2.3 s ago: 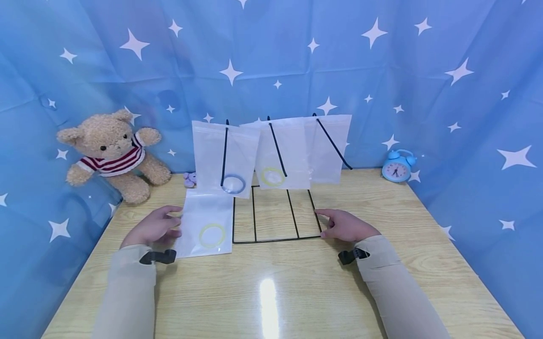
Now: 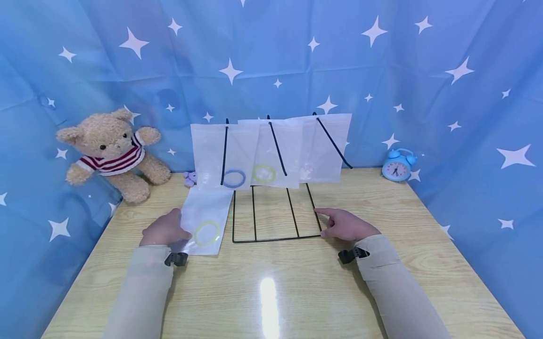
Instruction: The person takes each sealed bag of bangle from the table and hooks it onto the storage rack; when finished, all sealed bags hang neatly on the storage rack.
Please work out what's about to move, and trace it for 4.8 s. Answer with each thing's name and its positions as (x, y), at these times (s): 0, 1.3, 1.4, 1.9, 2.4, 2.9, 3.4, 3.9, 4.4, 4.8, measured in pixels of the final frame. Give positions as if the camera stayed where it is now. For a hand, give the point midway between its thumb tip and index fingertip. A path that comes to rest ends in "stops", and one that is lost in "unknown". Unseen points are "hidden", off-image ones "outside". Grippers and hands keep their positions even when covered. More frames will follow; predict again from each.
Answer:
translucent sealed bag with yellow bangle: (204, 220) (204, 220) (204, 220) (204, 220) (205, 219) (201, 214) (194, 206) (172, 177) (149, 153) (138, 151)
left hand: (190, 224) (191, 225) (190, 225) (190, 222) (188, 218) (187, 216) (182, 207) (163, 189) (138, 178) (128, 181)

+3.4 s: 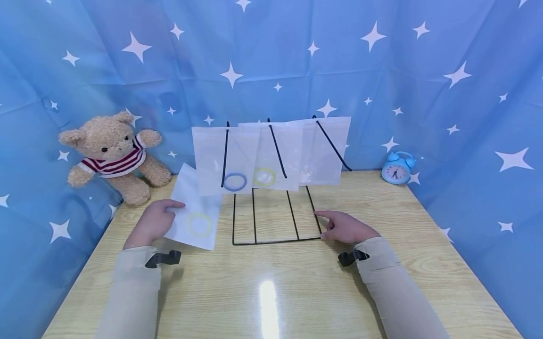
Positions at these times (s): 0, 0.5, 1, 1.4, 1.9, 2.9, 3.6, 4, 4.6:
translucent sealed bag with yellow bangle: (194, 208) (173, 179) (150, 155) (139, 153) (161, 174) (200, 207) (205, 207) (209, 196) (214, 177)
left hand: (182, 209) (163, 191) (140, 180) (129, 183) (146, 188) (181, 202) (185, 202) (187, 199) (196, 194)

